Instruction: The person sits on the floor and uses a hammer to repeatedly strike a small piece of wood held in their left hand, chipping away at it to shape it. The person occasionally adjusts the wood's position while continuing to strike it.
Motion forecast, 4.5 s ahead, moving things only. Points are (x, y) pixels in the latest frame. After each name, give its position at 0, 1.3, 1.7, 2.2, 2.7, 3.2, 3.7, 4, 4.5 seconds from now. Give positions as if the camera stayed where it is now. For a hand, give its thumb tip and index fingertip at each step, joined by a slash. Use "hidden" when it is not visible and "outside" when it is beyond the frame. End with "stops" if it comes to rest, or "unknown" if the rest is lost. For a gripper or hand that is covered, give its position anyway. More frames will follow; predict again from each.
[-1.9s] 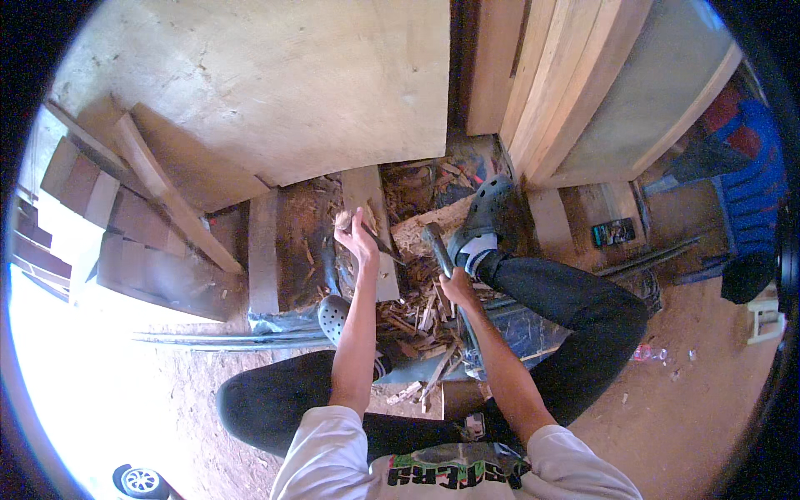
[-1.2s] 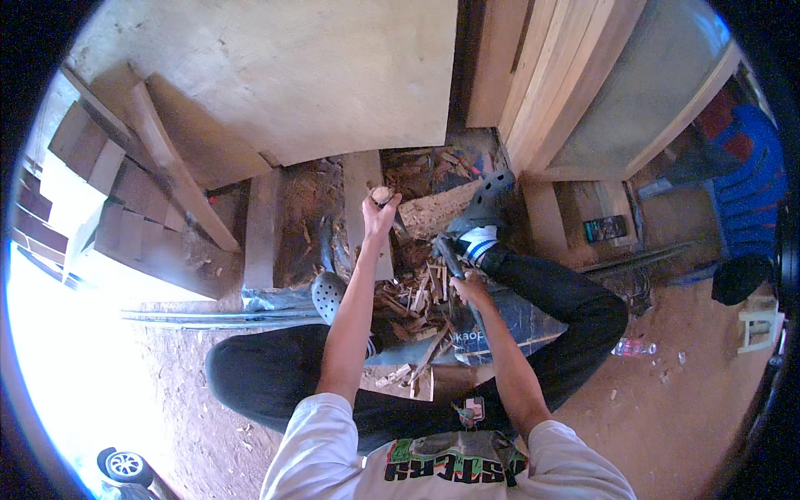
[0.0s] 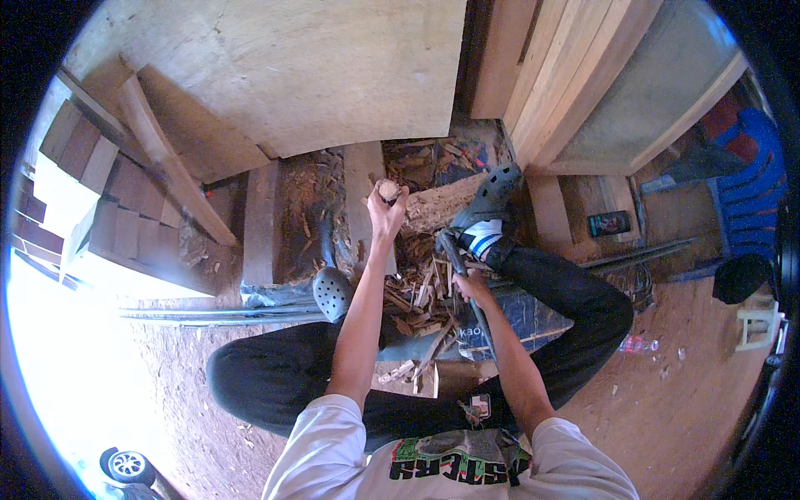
wooden-handled chisel: (389, 195) (386, 196) (369, 195) (375, 199) (379, 200) (372, 193) (341, 188) stops
claw hammer: (465, 280) (468, 281) (468, 279) (468, 280) (466, 280) (461, 276) (442, 254) (440, 255) (451, 273)
left hand: (406, 187)/(397, 189) (411, 187)/(380, 192) (389, 181)/(360, 189) (392, 183)/(372, 195) (395, 182)/(376, 195) (387, 174)/(370, 188) (352, 164)/(341, 184) (352, 167)/(342, 184) (344, 166)/(336, 183)
right hand: (451, 278)/(457, 283) (454, 278)/(457, 284) (454, 277)/(459, 285) (453, 278)/(459, 285) (453, 278)/(459, 286) (446, 270)/(455, 279) (425, 258)/(442, 263) (420, 250)/(439, 258) (433, 273)/(446, 278)

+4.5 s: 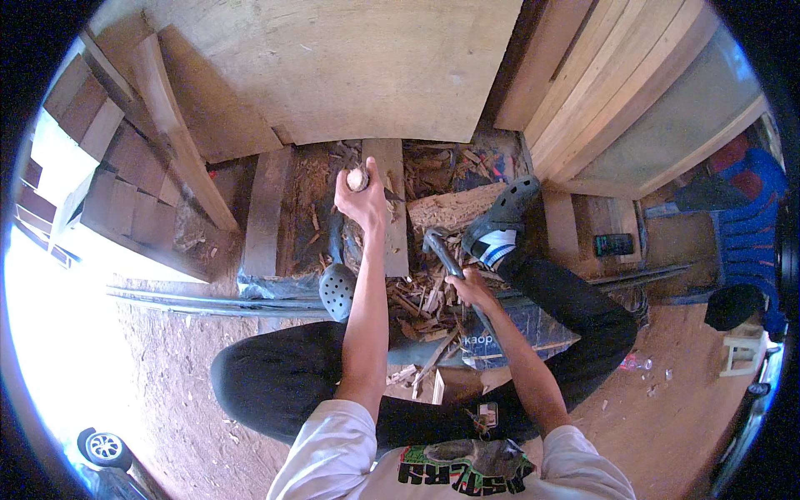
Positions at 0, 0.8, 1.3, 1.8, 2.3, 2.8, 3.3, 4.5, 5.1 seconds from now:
wooden-handled chisel: (359, 182) (363, 186) (363, 187) (391, 190) (384, 185) (341, 173) (398, 189) (416, 195) (418, 196)
claw hammer: (461, 280) (456, 283) (450, 274) (470, 296) (465, 285) (460, 284) (468, 302) stops
left hand: (369, 160)/(357, 177) (373, 165)/(360, 178) (373, 167)/(364, 183) (409, 172)/(390, 183) (401, 166)/(384, 183) (353, 150)/(345, 172) (422, 177)/(396, 186) (440, 190)/(415, 193) (443, 192)/(417, 193)
right hand: (444, 278)/(455, 285) (438, 276)/(448, 284) (431, 260)/(442, 267) (454, 286)/(462, 295) (448, 268)/(457, 282) (437, 271)/(448, 279) (452, 288)/(459, 300) (448, 299)/(458, 302) (445, 303)/(456, 302)

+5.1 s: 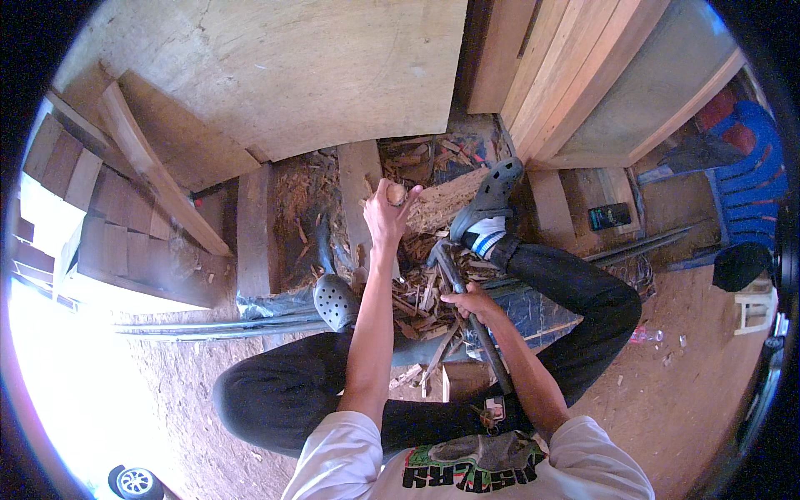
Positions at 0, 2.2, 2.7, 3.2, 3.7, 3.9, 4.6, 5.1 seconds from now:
wooden-handled chisel: (396, 196) (393, 205) (378, 194) (359, 216) (364, 203) (361, 202) (369, 199) (372, 198)
claw hammer: (466, 300) (462, 247) (479, 281) (474, 283) stops
left hand: (420, 188)/(395, 193) (416, 205)/(401, 203) (398, 185)/(381, 190) (347, 191)/(345, 195) (358, 176)/(361, 189) (370, 181)/(369, 192) (385, 182)/(374, 189) (388, 183)/(377, 187)
right hand: (441, 299)/(453, 297) (452, 227)/(458, 256) (469, 255)/(472, 279) (460, 260)/(466, 282) stops

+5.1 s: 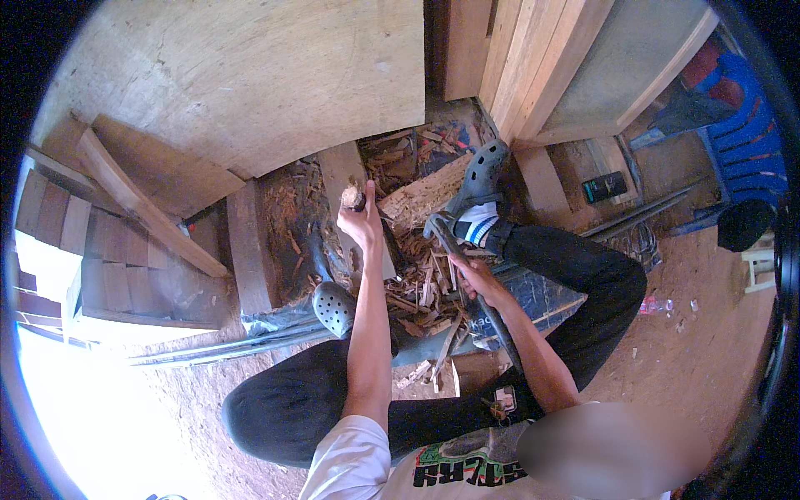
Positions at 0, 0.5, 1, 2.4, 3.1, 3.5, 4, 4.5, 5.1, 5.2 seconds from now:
wooden-handled chisel: (356, 201) (359, 198) (363, 195) (359, 207) (350, 214) (349, 215) (351, 217) stops
claw hammer: (470, 275) (467, 271) (456, 233) (474, 270) (471, 273) stops
left hand: (370, 183)/(360, 189) (380, 183)/(357, 189) (385, 182)/(349, 191) (377, 190)/(363, 199) (358, 194)/(355, 202) (355, 195)/(354, 201) (354, 193)/(353, 203) (346, 199)/(349, 205) stops
right hand: (452, 256)/(464, 279) (450, 255)/(464, 275) (437, 224)/(453, 247) (458, 253)/(468, 270) (456, 256)/(467, 274) (456, 256)/(466, 274) (455, 259)/(465, 277) stops

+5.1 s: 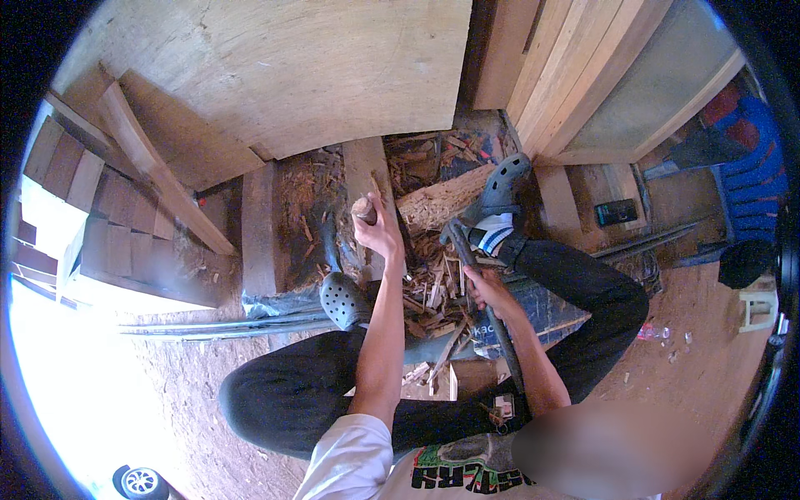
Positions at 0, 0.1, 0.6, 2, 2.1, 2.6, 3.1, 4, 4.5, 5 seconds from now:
wooden-handled chisel: (369, 215) (369, 214) (378, 196) (375, 175) (370, 174) (376, 177) (378, 181) (386, 175) (400, 182) (408, 183)
claw hammer: (480, 284) (479, 284) (481, 285) (479, 284) (479, 284) (479, 284) (478, 284) (482, 245) (480, 235) (476, 182)
left hand: (374, 194)/(371, 202) (373, 192)/(372, 201) (373, 188)/(365, 178) (385, 172)/(368, 168) (381, 170)/(362, 166) (383, 172)/(365, 169) (387, 176)/(360, 175) (404, 172)/(383, 170) (415, 184)/(394, 174) (421, 187)/(415, 175)
right hand: (465, 267)/(473, 286) (465, 267)/(473, 287) (466, 267)/(475, 286) (464, 269)/(474, 288) (464, 269)/(474, 287) (464, 270)/(473, 287) (463, 269)/(473, 287) (462, 252)/(471, 255) (456, 239)/(474, 246) (449, 196)/(464, 211)

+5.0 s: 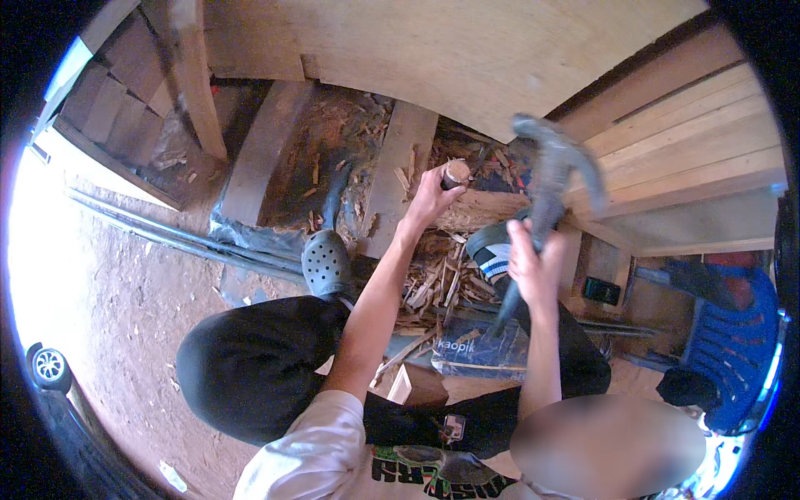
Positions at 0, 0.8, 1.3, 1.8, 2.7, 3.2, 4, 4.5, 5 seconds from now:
wooden-handled chisel: (451, 177) (457, 194) (415, 168) (428, 172) (435, 170) (454, 179) (453, 165) (426, 177) (426, 166)
claw hammer: (540, 225) (501, 249) (543, 277) (510, 293) (582, 254) (514, 231) (467, 280) stops
left hand: (462, 188)/(462, 173) (464, 207)/(469, 189) (439, 163)/(435, 167) (452, 172)/(440, 173) (457, 173)/(446, 177) (471, 187)/(466, 182) (477, 161)/(460, 165) (445, 130)/(443, 136) (423, 130)/(418, 133)
right hand: (509, 223)/(513, 244) (496, 250)/(499, 253) (516, 285)/(525, 297) (489, 299)/(500, 314) (555, 259)/(566, 266) (499, 229)/(506, 240) (454, 270)/(464, 276) (452, 270)/(458, 274) (461, 267)/(464, 276)

